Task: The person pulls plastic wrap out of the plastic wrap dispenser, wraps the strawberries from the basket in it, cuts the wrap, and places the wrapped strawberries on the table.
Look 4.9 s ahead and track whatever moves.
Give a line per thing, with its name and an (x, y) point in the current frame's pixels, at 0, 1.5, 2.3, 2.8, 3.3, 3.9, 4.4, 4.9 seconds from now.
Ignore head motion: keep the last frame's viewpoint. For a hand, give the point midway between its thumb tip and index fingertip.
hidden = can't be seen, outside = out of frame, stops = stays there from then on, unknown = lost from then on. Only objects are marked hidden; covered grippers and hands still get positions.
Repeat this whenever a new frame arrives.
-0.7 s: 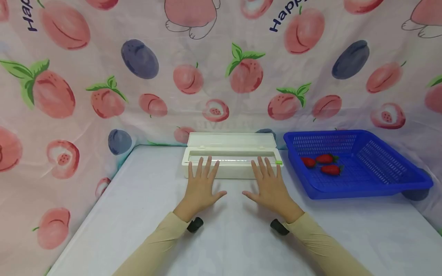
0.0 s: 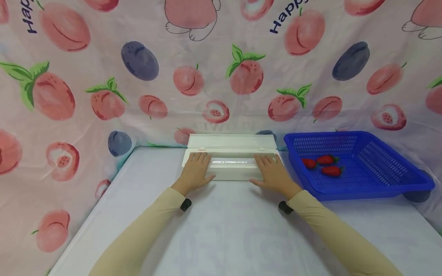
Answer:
left hand: (214, 165) (215, 163) (214, 157) (204, 156) (201, 156) (200, 154) stops
right hand: (253, 167) (254, 163) (257, 158) (268, 157) (267, 152) (242, 157) (268, 157) (269, 152)

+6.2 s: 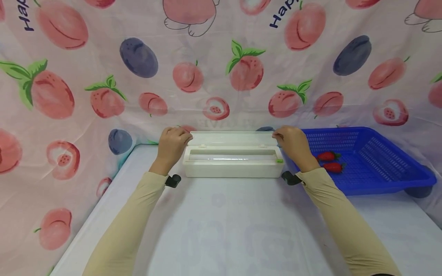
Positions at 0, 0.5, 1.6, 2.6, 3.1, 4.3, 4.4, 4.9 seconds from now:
clear plastic wrap: (233, 147) (233, 146) (233, 145) (233, 183) (232, 192) stops
left hand: (193, 137) (190, 134) (186, 133) (187, 200) (187, 210) (194, 208) (193, 207) (186, 163)
right hand: (274, 136) (276, 133) (281, 130) (281, 203) (278, 213) (273, 208) (272, 208) (282, 182)

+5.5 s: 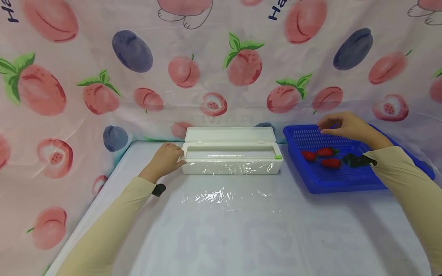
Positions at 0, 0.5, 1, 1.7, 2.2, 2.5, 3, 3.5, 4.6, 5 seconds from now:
red strawberry: (309, 156) (309, 156) (309, 156) (307, 155) (307, 151) (311, 144) (315, 130) (305, 125) (245, 174) (239, 182)
right hand: (320, 131) (312, 139) (309, 148) (307, 157) (308, 153) (312, 146) (317, 132) (308, 126) (247, 175) (242, 183)

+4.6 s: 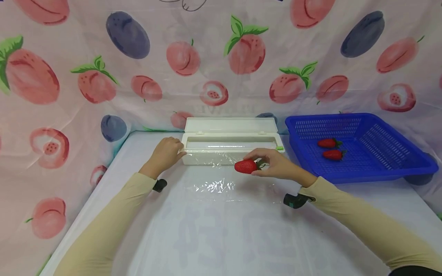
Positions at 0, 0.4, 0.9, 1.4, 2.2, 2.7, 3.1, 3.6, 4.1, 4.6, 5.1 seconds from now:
red strawberry: (246, 166) (240, 175) (236, 183) (236, 185) (237, 186) (236, 186) (237, 185) (237, 186) (237, 185) (237, 185) (237, 181)
clear plastic wrap: (231, 182) (231, 182) (231, 182) (231, 182) (231, 182) (231, 182) (231, 182) (231, 182) (233, 178) (234, 175) (234, 171)
left hand: (185, 151) (186, 151) (186, 151) (185, 150) (230, 185) (231, 186) (233, 185) (234, 185) (227, 196) (224, 186) (224, 177)
right hand: (248, 167) (243, 175) (239, 184) (238, 186) (240, 187) (241, 187) (243, 186) (256, 187) (256, 198) (255, 194) (255, 185)

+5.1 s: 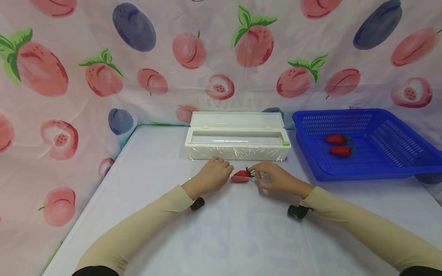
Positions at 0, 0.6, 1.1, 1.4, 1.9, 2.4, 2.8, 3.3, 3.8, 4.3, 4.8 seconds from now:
left hand: (229, 172) (228, 167) (243, 173) (238, 170) (242, 176) (240, 174) (241, 171) (238, 171) (242, 174) (238, 168) (240, 166)
right hand: (260, 181) (257, 170) (256, 169) (256, 170) (255, 169) (256, 165) (250, 172) (244, 172) (245, 176) (246, 174) (245, 172)

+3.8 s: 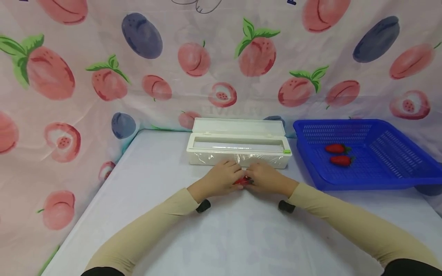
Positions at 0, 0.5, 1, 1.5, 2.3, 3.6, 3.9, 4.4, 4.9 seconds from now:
red strawberry: (242, 181) (242, 178) (243, 177) (244, 175) stops
left hand: (243, 180) (239, 174) (241, 172) (241, 174) (242, 172) (232, 169) (233, 170) (233, 169) (242, 172)
right hand: (246, 182) (247, 180) (246, 178) (247, 176) stops

